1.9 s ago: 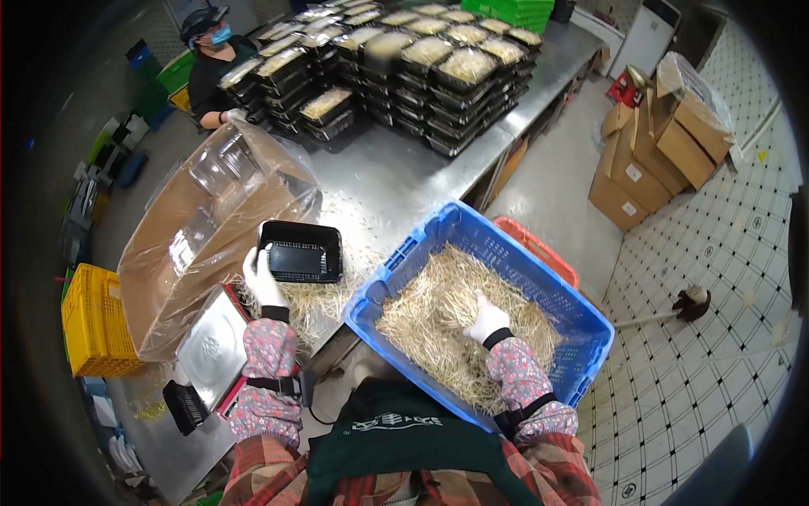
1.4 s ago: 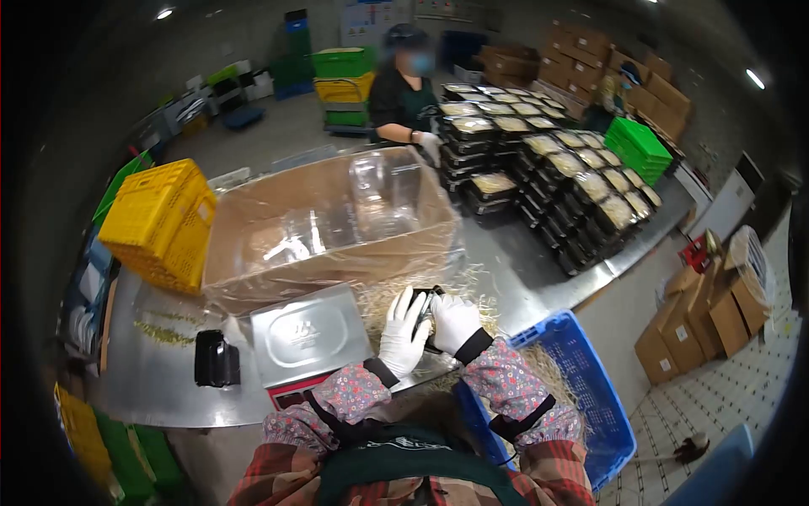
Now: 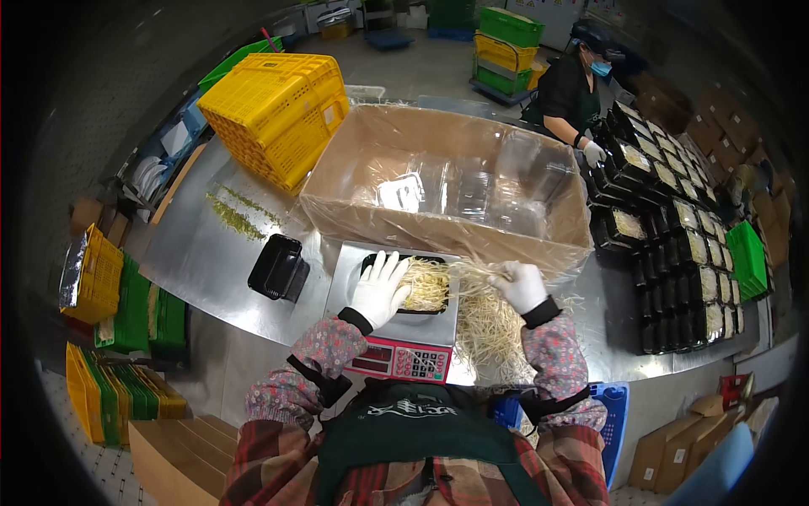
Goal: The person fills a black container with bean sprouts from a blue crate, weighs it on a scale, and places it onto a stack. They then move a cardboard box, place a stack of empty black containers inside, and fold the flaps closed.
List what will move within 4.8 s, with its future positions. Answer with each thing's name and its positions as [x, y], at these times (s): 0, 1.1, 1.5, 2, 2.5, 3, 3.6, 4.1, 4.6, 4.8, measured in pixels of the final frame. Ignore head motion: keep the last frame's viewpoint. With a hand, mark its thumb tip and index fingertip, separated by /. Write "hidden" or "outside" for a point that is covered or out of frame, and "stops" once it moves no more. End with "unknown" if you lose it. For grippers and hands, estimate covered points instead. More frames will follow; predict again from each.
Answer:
left hand: [407, 290]/[405, 261] [415, 294]/[414, 263] [397, 298]/[377, 248] [394, 302]/[380, 249] [415, 300]/[414, 268] [422, 300]/[418, 265] [376, 273]/[360, 240] [397, 291]/[398, 265] [380, 277]/[375, 245] [415, 300]/[409, 261]
right hand: [489, 280]/[494, 273] [459, 284]/[459, 278] [441, 254]/[442, 247] [437, 278]/[440, 247] [435, 294]/[451, 259] [524, 307]/[532, 303] [419, 279]/[422, 266] [478, 278]/[480, 273] [493, 305]/[502, 260] [451, 300]/[456, 251]

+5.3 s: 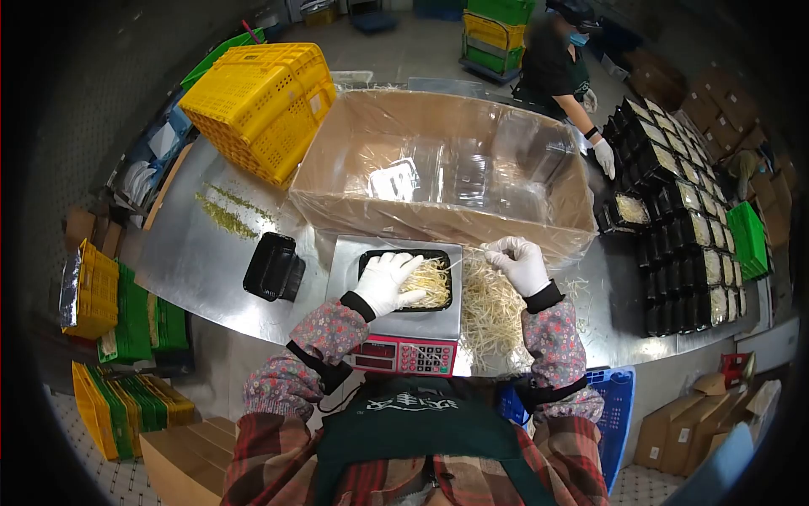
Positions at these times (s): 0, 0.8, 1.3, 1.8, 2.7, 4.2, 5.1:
black plastic tray: [406, 280] [405, 278] [411, 279] [409, 281] [409, 281] [404, 287] [510, 314]
handful of bean sprouts: [421, 281] [407, 284] [421, 279] [409, 283] [409, 283] [403, 290] [509, 316]
clear plastic lid: hidden hidden hidden [517, 173] [410, 288] [402, 286] [511, 313]
left hand: [421, 296]/[419, 258] [418, 300]/[413, 255] [425, 304]/[412, 248] [370, 292]/[346, 260] [374, 297]/[375, 277] [381, 308]/[392, 325] [375, 274]/[381, 288]
right hand: [485, 257]/[485, 254] [411, 271]/[422, 247] [476, 202]/[490, 170] [499, 211]/[503, 195] [450, 283]/[445, 278] [422, 271]/[432, 259] [532, 301]/[527, 299]

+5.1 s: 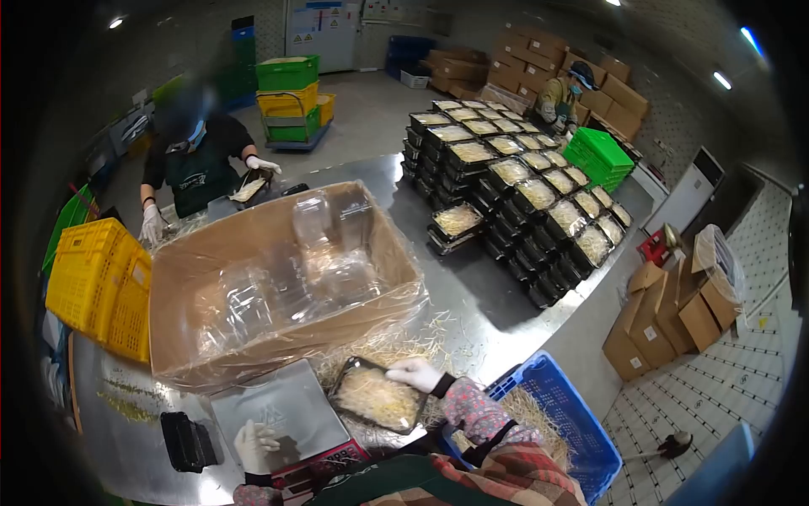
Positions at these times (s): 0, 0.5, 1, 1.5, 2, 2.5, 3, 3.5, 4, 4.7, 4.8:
black plastic tray: [378, 396] [459, 209] stops
black plastic tray: [188, 441] [188, 441] [188, 441] [188, 441] [186, 445] [379, 368] [428, 374] [421, 368] stops
handful of bean sprouts: [378, 397] [459, 207] stops
clear plastic lid: [378, 395] [459, 206] stops
left hand: [249, 421]/[263, 428] [215, 443]/[223, 446] [193, 472]/[178, 472] [190, 455]/[182, 453] [183, 449]/[177, 451] [364, 412]/[372, 402] [474, 414]/[487, 401] [516, 431]/[522, 423] [511, 429]/[520, 405] [511, 427]/[531, 409] [509, 427]/[529, 403]
right hand: [390, 375]/[387, 373] [467, 216]/[466, 218] [466, 230]/[462, 233] [430, 362]/[428, 355] [426, 425]/[441, 403] [417, 437]/[437, 412] [571, 470]/[587, 468] [548, 460]/[560, 458] [532, 445]/[546, 432] [536, 437]/[546, 418] [533, 430]/[548, 415]

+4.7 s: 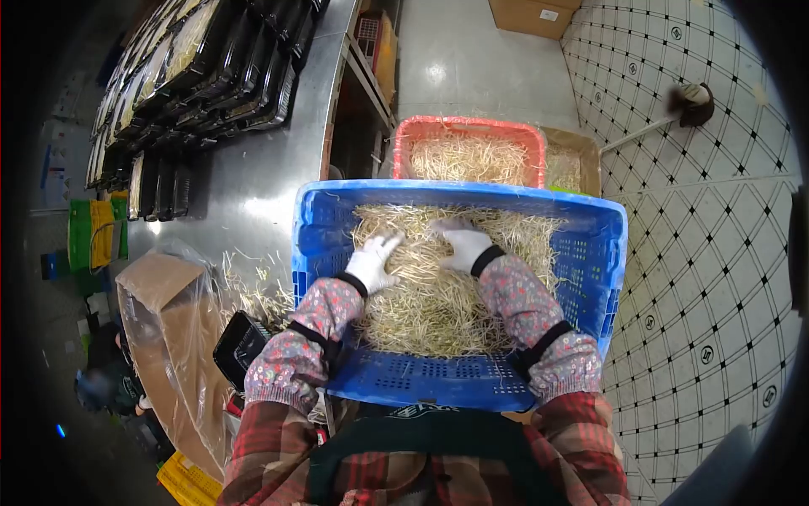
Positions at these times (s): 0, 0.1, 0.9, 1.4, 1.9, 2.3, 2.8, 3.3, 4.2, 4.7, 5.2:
left hand: [399, 279]/[401, 234] [400, 277]/[395, 225] [411, 342]/[413, 309] [390, 299]/[385, 277] [379, 262]/[359, 238] [404, 351]/[396, 297] [404, 341]/[396, 318] [413, 331]/[416, 289] [415, 313]/[417, 283] [395, 308]/[394, 276] [209, 341]/[193, 334]
right hand: [442, 263]/[436, 221] [430, 256]/[438, 212] [442, 339]/[432, 306] [517, 245]/[534, 228] [451, 258]/[450, 212] [449, 344]/[439, 288] [451, 298]/[450, 262] [457, 288]/[469, 232] [511, 263]/[510, 246] [459, 272]/[472, 240] [425, 324]/[427, 270]

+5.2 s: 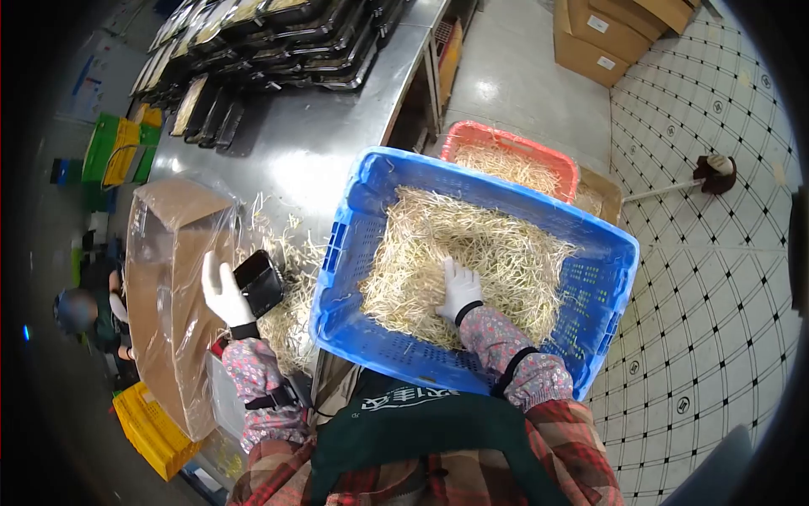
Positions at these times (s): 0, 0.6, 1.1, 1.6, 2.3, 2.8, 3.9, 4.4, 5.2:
black plastic tray: [257, 283] [246, 283] [190, 336] [209, 413] [214, 418] stops
handful of bean sprouts: hidden [448, 279] [285, 322] [201, 420] [210, 416] [209, 416] [209, 417] [194, 444] [194, 444]
left hand: [226, 268]/[211, 257] [230, 313]/[227, 309] [191, 363]/[156, 347] [212, 423]/[201, 412] [215, 423]/[200, 415] [212, 430]/[197, 424] [213, 413]/[200, 406] [206, 442]/[199, 433] [214, 428]/[199, 422]
right hand: [438, 309]/[453, 259] [450, 299]/[465, 244] [318, 337]/[299, 285] [216, 414]/[199, 407] [222, 397]/[203, 383] [193, 363]/[189, 351] [218, 393]/[214, 385] [168, 391]/[165, 382] [217, 350]/[217, 337]

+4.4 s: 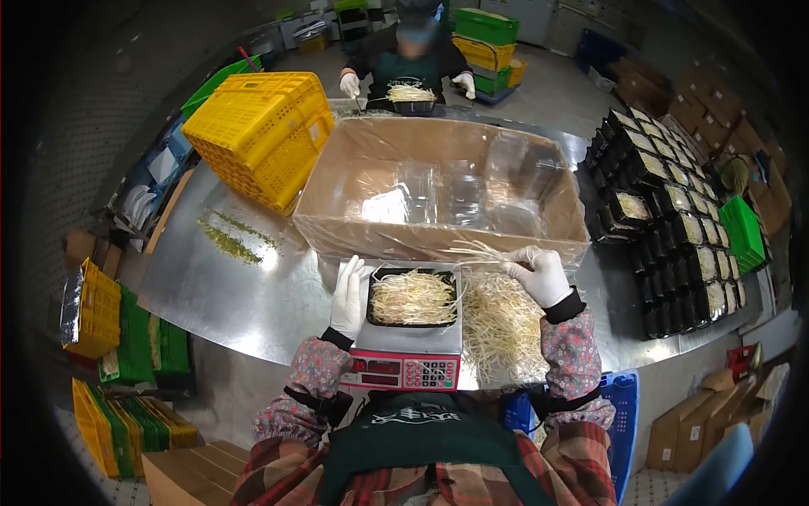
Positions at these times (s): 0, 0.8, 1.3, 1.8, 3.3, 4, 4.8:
black plastic tray: [412, 297] [412, 297] [410, 297] [413, 297] [347, 312] [407, 290] [411, 292]
handful of bean sprouts: [412, 297] [412, 297] [419, 300] [426, 297] [360, 314] [419, 291] [412, 293]
left hand: [358, 276]/[358, 258] [396, 297]/[396, 271] [410, 300]/[410, 275] [412, 304]/[412, 276] [353, 313]/[351, 292] [416, 295]/[408, 265] [306, 312]/[302, 298]
right hand: [502, 269]/[505, 262] [503, 302]/[509, 297] [426, 324]/[414, 272] [469, 301]/[473, 298] [439, 285]/[449, 257] [496, 213]/[505, 205] [529, 191]/[529, 183]

